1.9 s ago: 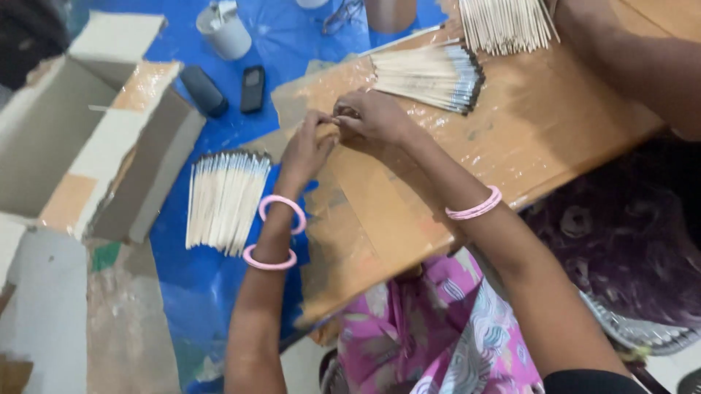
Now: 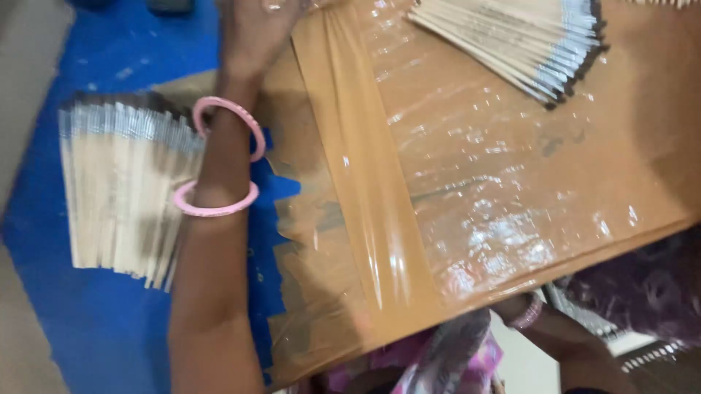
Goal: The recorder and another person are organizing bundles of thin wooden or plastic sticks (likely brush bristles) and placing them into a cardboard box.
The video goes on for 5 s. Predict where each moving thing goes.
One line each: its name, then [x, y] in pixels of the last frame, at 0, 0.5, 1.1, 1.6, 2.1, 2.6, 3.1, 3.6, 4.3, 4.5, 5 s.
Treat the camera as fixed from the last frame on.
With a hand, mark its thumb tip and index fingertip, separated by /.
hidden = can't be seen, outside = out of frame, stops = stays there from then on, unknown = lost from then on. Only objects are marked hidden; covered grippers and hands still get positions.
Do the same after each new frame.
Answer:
bundle of wooden paintbrushes: [509, 38] [509, 38] [509, 38] [509, 38] [509, 38] [502, 17] [539, 33] [388, 127] [445, 231] [560, 375] [264, 0]
left hand: outside [311, 5]/outside [319, 2]/outside [319, 9]/outside [321, 4]/outside outside outside outside outside [317, 3]/outside outside

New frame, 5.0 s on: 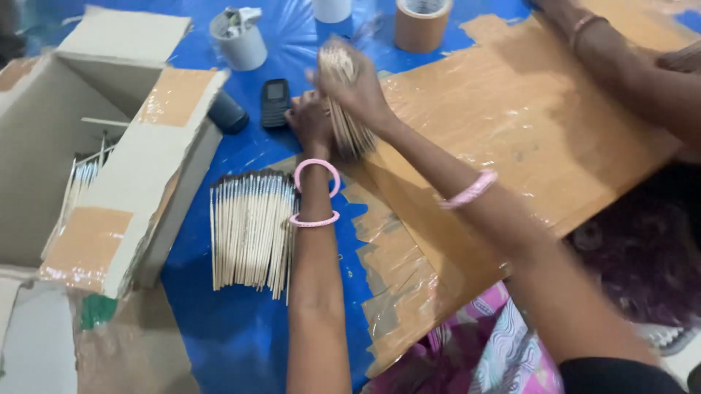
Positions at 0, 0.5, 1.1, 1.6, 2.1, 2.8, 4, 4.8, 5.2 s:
bundle of wooden paintbrushes: [346, 98] [565, 293] [579, 221] [510, 251] [367, 96] [443, 158] [475, 204] [360, 140] [591, 218]
left hand: [333, 104]/[327, 85] [337, 112]/[324, 83] [338, 115]/[326, 89] [346, 115]/[333, 88] [343, 103]/[335, 79] [341, 104]/[330, 77] [334, 116]/[323, 88] [336, 102]/[327, 77] [335, 108]/[325, 81]
right hand: [322, 75]/[332, 65] [531, 332]/[554, 319] [520, 233]/[544, 232] [484, 263]/[500, 254] [346, 66]/[354, 66] [420, 150]/[424, 141] [487, 225]/[475, 228] [347, 143]/[347, 128] [550, 181]/[559, 180]

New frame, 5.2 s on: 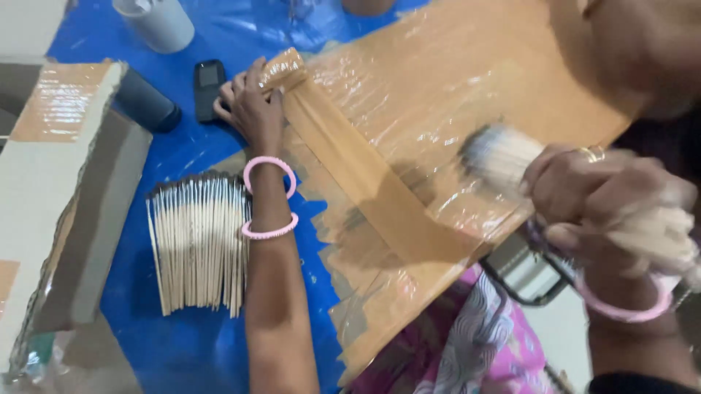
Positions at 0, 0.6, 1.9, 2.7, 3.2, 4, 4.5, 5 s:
bundle of wooden paintbrushes: [575, 197] [487, 211] [433, 218] [490, 291] [448, 210] [421, 202] [314, 115] [454, 210]
right hand: [528, 158]/[539, 158] [464, 220]/[478, 208] [412, 220]/[414, 204] [470, 328]/[482, 310] [432, 222]/[442, 205] [412, 193]/[409, 179] [304, 97]/[302, 74] [440, 212]/[441, 196]

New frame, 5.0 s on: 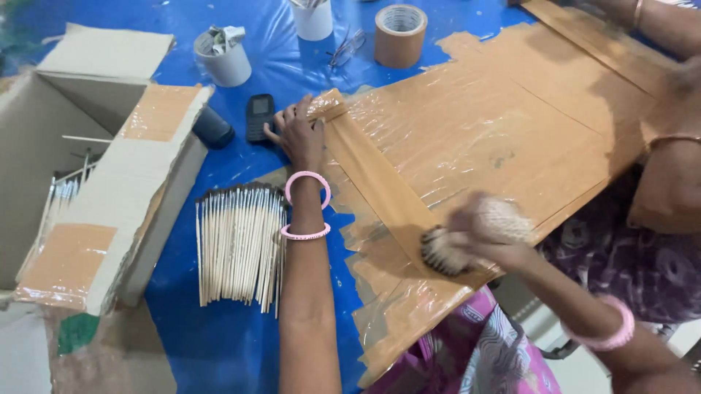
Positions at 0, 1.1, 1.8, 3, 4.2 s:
bundle of wooden paintbrushes: [473, 235] [461, 209] [468, 270] [445, 205] [372, 165]
flattened roll of brown tape: [325, 106] [320, 110] [317, 119] [322, 112] [321, 111]
right hand: [460, 236]/[460, 222] [454, 232]/[451, 220] [453, 277]/[459, 263] [426, 206]/[424, 190] [355, 154]/[360, 141]

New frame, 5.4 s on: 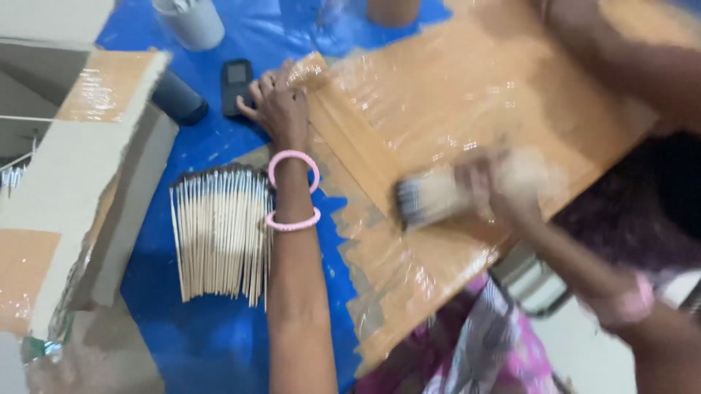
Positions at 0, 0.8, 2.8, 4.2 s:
bundle of wooden paintbrushes: [471, 188] [352, 231] [521, 296] [450, 83]
bundle of wooden paintbrushes: [221, 233] [221, 233] [221, 233] [255, 249]
flattened roll of brown tape: [307, 73] [314, 63] [311, 80] [456, 52]
left hand: [300, 88]/[285, 59] [304, 87]/[289, 56] [305, 94]/[290, 65] [222, 176]/[223, 179]
right hand: [459, 193]/[450, 176] [347, 265]/[332, 241] [515, 293]/[522, 295] [404, 115]/[399, 67]

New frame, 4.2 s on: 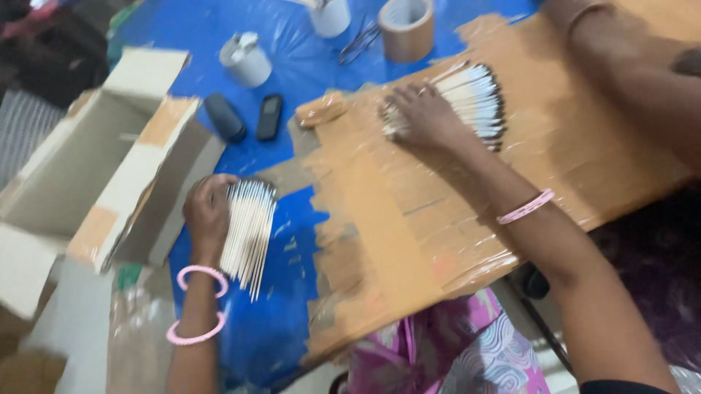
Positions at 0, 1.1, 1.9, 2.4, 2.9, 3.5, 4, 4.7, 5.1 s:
bundle of wooden paintbrushes: [246, 232] [179, 185] [364, 140] [361, 145] [321, 103] [419, 253] [308, 133] [398, 174] [426, 226]
flattened roll of brown tape: [321, 111] [321, 111] [321, 111] [301, 92] [289, 106] [274, 125] [273, 125] [291, 109] [281, 117]
left hand: [221, 177]/[230, 179] [235, 181]/[216, 168] [337, 95]/[330, 84] [343, 110]/[334, 84] [336, 104]/[330, 88] [329, 117]/[318, 96] [324, 115]/[316, 97] [330, 114]/[318, 90] [329, 118]/[316, 95]
right hand: [391, 137]/[389, 94] [385, 136]/[379, 118] [368, 156]/[363, 133] [345, 134]/[350, 116] [301, 83]/[308, 70] [415, 243]/[428, 239] [300, 112]/[308, 106] [367, 181]/[384, 173] [402, 239]/[412, 231]

